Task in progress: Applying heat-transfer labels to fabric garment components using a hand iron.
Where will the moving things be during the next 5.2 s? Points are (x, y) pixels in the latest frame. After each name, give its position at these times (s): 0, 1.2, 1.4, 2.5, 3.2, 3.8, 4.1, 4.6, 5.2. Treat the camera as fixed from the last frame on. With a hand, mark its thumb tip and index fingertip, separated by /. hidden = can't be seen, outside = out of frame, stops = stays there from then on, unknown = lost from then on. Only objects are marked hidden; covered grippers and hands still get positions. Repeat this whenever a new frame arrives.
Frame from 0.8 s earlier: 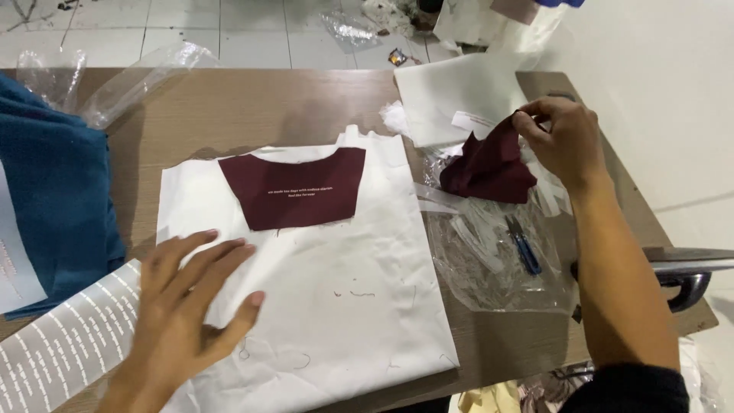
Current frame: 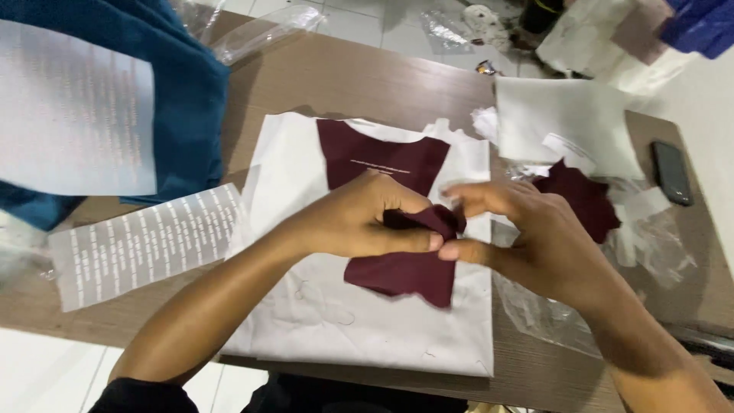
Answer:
plain maroon fabric piece: (404, 263) (380, 253) (376, 267) stops
translucent heat-transfer label strip: hidden (520, 258) (520, 258) (532, 262) (427, 240) (360, 259) (367, 263) stops
left hand: (439, 243)/(430, 237) (332, 309)/(344, 260) (334, 328)/(340, 273) (345, 350)/(342, 285) (342, 340)/(331, 286) (359, 323)/(342, 270) (365, 319)/(344, 269) (364, 320)/(347, 267) (336, 317)/(331, 272)
right hand: (452, 258)/(459, 202) (411, 302)/(410, 269) (412, 313)/(411, 280) (552, 289)/(567, 284) (452, 257)/(464, 260) (401, 267)/(403, 280) (414, 271)/(406, 275) (407, 294)/(403, 274) (416, 291)/(422, 276)

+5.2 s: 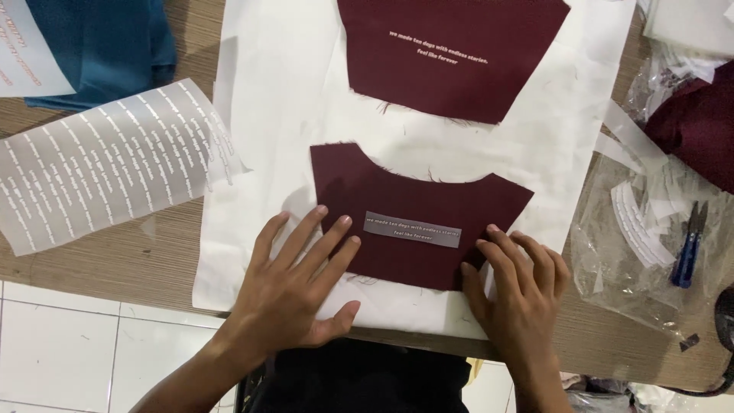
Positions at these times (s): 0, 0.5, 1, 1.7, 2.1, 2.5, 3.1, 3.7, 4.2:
left hand: (362, 300)/(357, 239) (379, 298)/(371, 237) (385, 288)/(371, 229) (378, 285)/(374, 228) (379, 287)/(373, 228) (378, 288)/(372, 226) (367, 276)/(372, 230) (350, 274)/(375, 234) (350, 274)/(375, 231)
right hand: (469, 260)/(481, 245) (438, 278)/(462, 241) (427, 273)/(447, 242) (440, 273)/(459, 246) (440, 271)/(459, 244) (439, 271)/(458, 243) (459, 261)/(462, 245) (457, 245)/(462, 243) (454, 242)/(463, 240)

